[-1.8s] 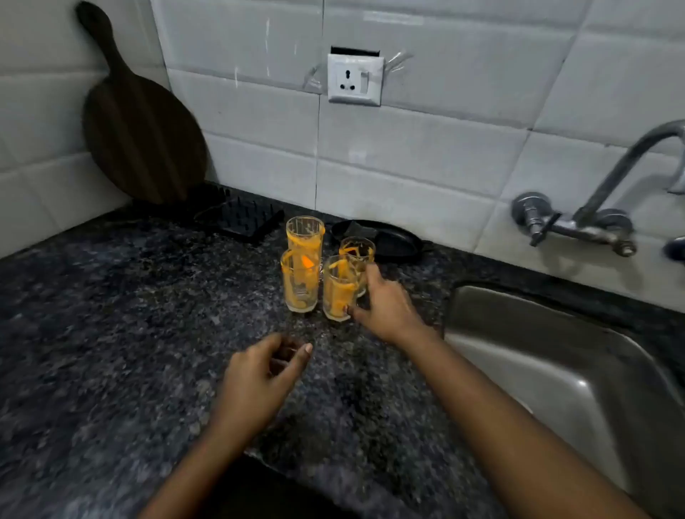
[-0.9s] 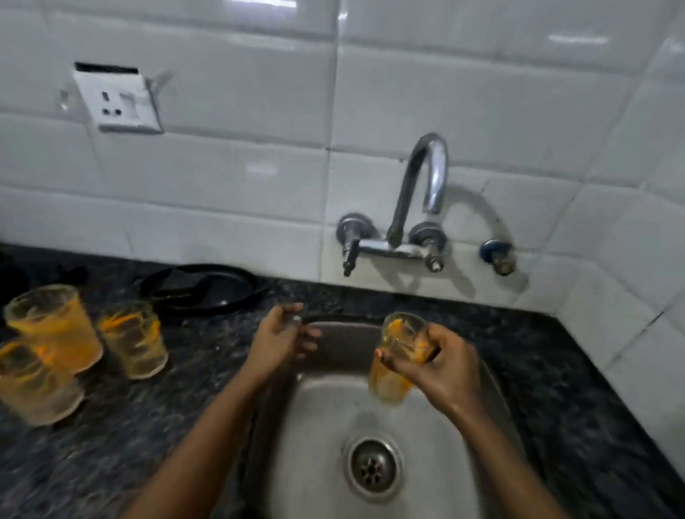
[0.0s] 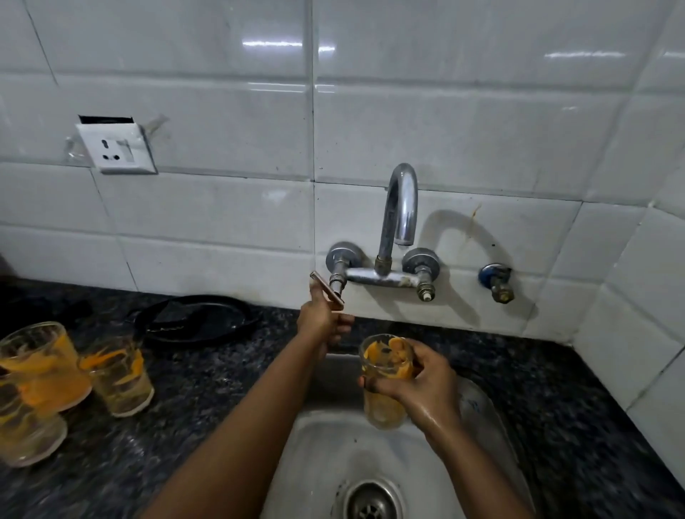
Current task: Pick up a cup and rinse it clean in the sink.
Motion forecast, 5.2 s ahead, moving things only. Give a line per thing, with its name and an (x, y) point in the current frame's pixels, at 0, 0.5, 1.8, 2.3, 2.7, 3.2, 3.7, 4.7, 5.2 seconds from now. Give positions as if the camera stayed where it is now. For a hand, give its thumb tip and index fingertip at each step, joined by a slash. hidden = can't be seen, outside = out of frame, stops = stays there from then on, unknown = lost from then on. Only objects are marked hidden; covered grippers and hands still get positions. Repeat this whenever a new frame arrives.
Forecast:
clear drinking glass: (386, 380) (389, 415) (405, 405) (393, 384) (396, 367) (391, 367) (391, 374) (388, 349) (413, 348)
left hand: (315, 281)/(345, 309) (331, 444)/(337, 472) (409, 421)/(419, 416) (400, 398)/(405, 401) (415, 315)/(404, 349) (406, 311)/(401, 342) (408, 329)/(397, 346) (362, 388)/(414, 361) (379, 360)/(390, 349)
right hand: (361, 388)/(384, 347) (367, 410)/(391, 376) (391, 435)/(381, 366) (375, 417)/(381, 351) (370, 363)/(394, 327) (374, 402)/(396, 336) (372, 409)/(401, 363) (394, 372)/(386, 321) (419, 364)/(409, 322)

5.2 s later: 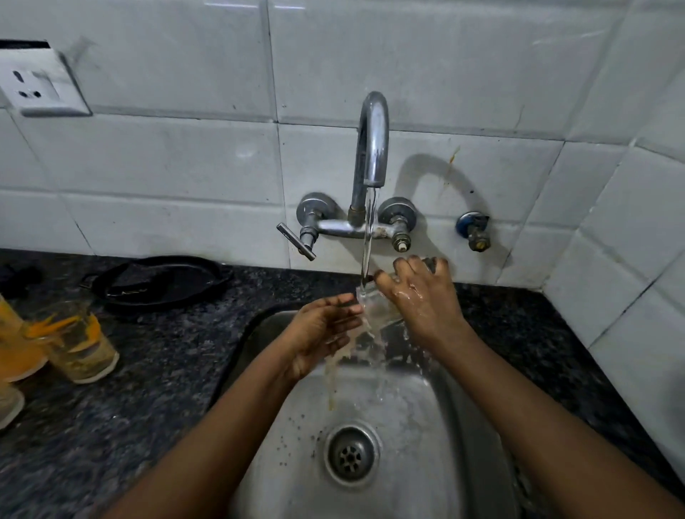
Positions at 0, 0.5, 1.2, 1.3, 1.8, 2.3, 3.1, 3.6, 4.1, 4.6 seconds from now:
clear drinking glass: (387, 300) (369, 311) (373, 286) (366, 277) (366, 282) (372, 278) (379, 288) (367, 301) (366, 301) (364, 291)
left hand: (353, 312)/(363, 301) (361, 260)/(363, 292) (403, 298)/(403, 298) (380, 351)/(402, 304) (355, 315)/(400, 289) (385, 242)/(385, 270) (371, 226)/(367, 262) (381, 244)/(365, 271) (376, 247)/(362, 271) (347, 350)/(397, 303)
right hand: (393, 315)/(383, 273) (352, 348)/(364, 291) (365, 310)/(367, 265) (361, 305)/(358, 247) (367, 310)/(364, 254) (358, 290)/(386, 252) (359, 320)/(360, 281) (342, 333)/(368, 296) (336, 336)/(356, 311) (371, 316)/(367, 262)

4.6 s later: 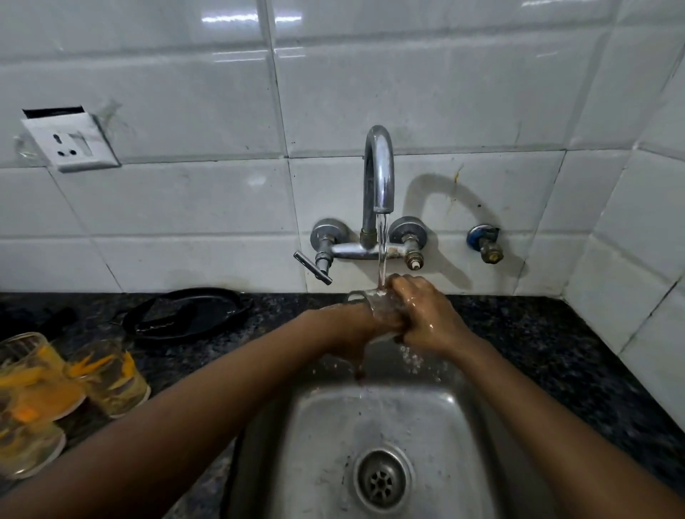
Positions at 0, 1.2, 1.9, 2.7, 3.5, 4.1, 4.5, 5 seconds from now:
clear drinking glass: (382, 311) (390, 316) (387, 305) (392, 303) (399, 296) (399, 314) (387, 326) (356, 326)
left hand: (370, 371)/(415, 321) (392, 267)/(380, 286) (334, 256)/(360, 259) (390, 251)/(393, 272) (405, 250)/(403, 263) (401, 267)/(398, 290) (332, 246)/(357, 261) (323, 302)/(357, 323)
right hand: (390, 336)/(382, 283) (375, 353)/(395, 303) (375, 343)/(379, 291) (378, 336)/(407, 295) (381, 339)/(388, 317) (385, 353)/(395, 330) (370, 357)/(379, 309) (368, 336)/(357, 293)

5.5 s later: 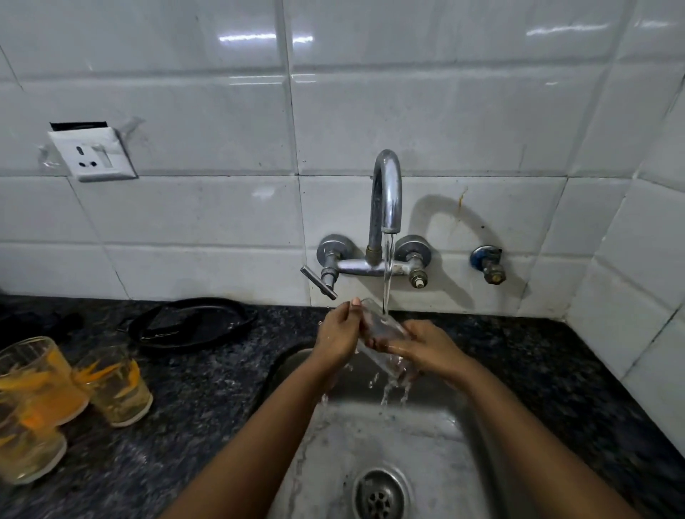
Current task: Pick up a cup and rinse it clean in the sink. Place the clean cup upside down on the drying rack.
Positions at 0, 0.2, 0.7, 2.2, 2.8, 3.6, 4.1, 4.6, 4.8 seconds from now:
clear drinking glass: (385, 340) (393, 329) (394, 340) (345, 354) (187, 272) outside outside stops
left hand: (357, 295)/(372, 319) (391, 280)/(396, 309) (407, 275)/(399, 305) (306, 357)/(298, 362) (60, 429)/(52, 455) outside outside outside outside
right hand: (368, 342)/(382, 346) (383, 362)/(416, 320) (386, 370)/(412, 323) (340, 363)/(345, 315) (140, 292)/(141, 231) outside outside outside outside

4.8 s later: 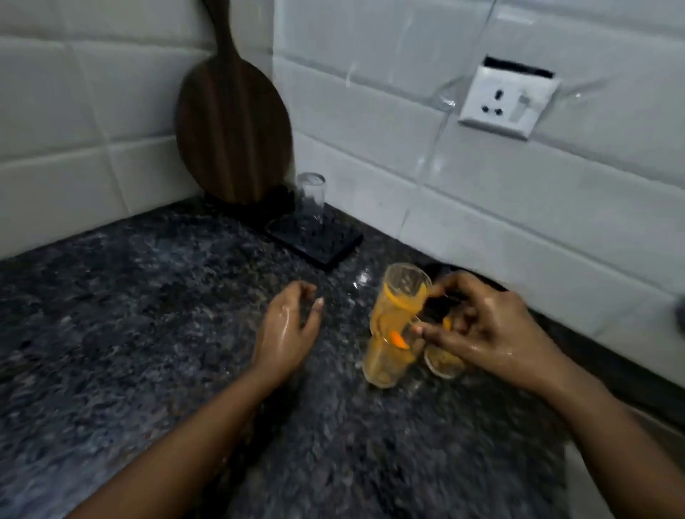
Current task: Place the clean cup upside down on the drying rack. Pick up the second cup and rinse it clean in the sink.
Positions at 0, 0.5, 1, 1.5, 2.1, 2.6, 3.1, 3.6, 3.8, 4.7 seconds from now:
clear drinking glass: (392, 351) (465, 394) outside outside outside outside outside outside outside outside
left hand: (320, 302)/(311, 297) (395, 371)/(391, 371) outside outside outside outside (663, 517)/outside outside outside outside
right hand: (414, 332)/(427, 297) (465, 402)/(504, 429) outside outside outside outside outside outside outside outside

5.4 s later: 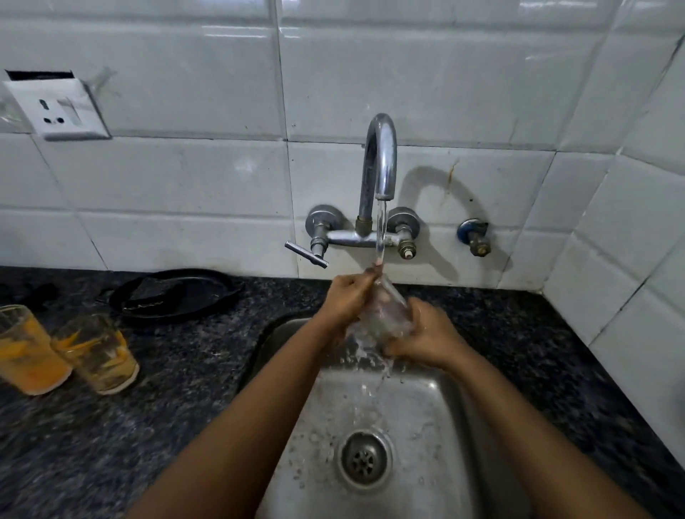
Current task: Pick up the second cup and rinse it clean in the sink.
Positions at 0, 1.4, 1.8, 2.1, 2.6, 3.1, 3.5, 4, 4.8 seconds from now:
clear drinking glass: (385, 311) (391, 324) (376, 321) (377, 314) (374, 316) (385, 309) (382, 303) (389, 312) (375, 301)
left hand: (388, 267)/(387, 294) (382, 274)/(376, 299) (382, 261)/(378, 287) (384, 267)/(373, 288) (388, 269)/(377, 292) (392, 255)/(388, 283) (392, 253)/(379, 278) (423, 291)/(407, 306) (367, 251)/(385, 272)
right hand: (378, 347)/(392, 318) (384, 356)/(379, 344) (368, 355)/(393, 301) (365, 344)/(384, 318) (367, 354)/(388, 304) (378, 342)/(405, 296) (361, 340)/(382, 318) (383, 337)/(387, 297) (380, 310)/(380, 257)

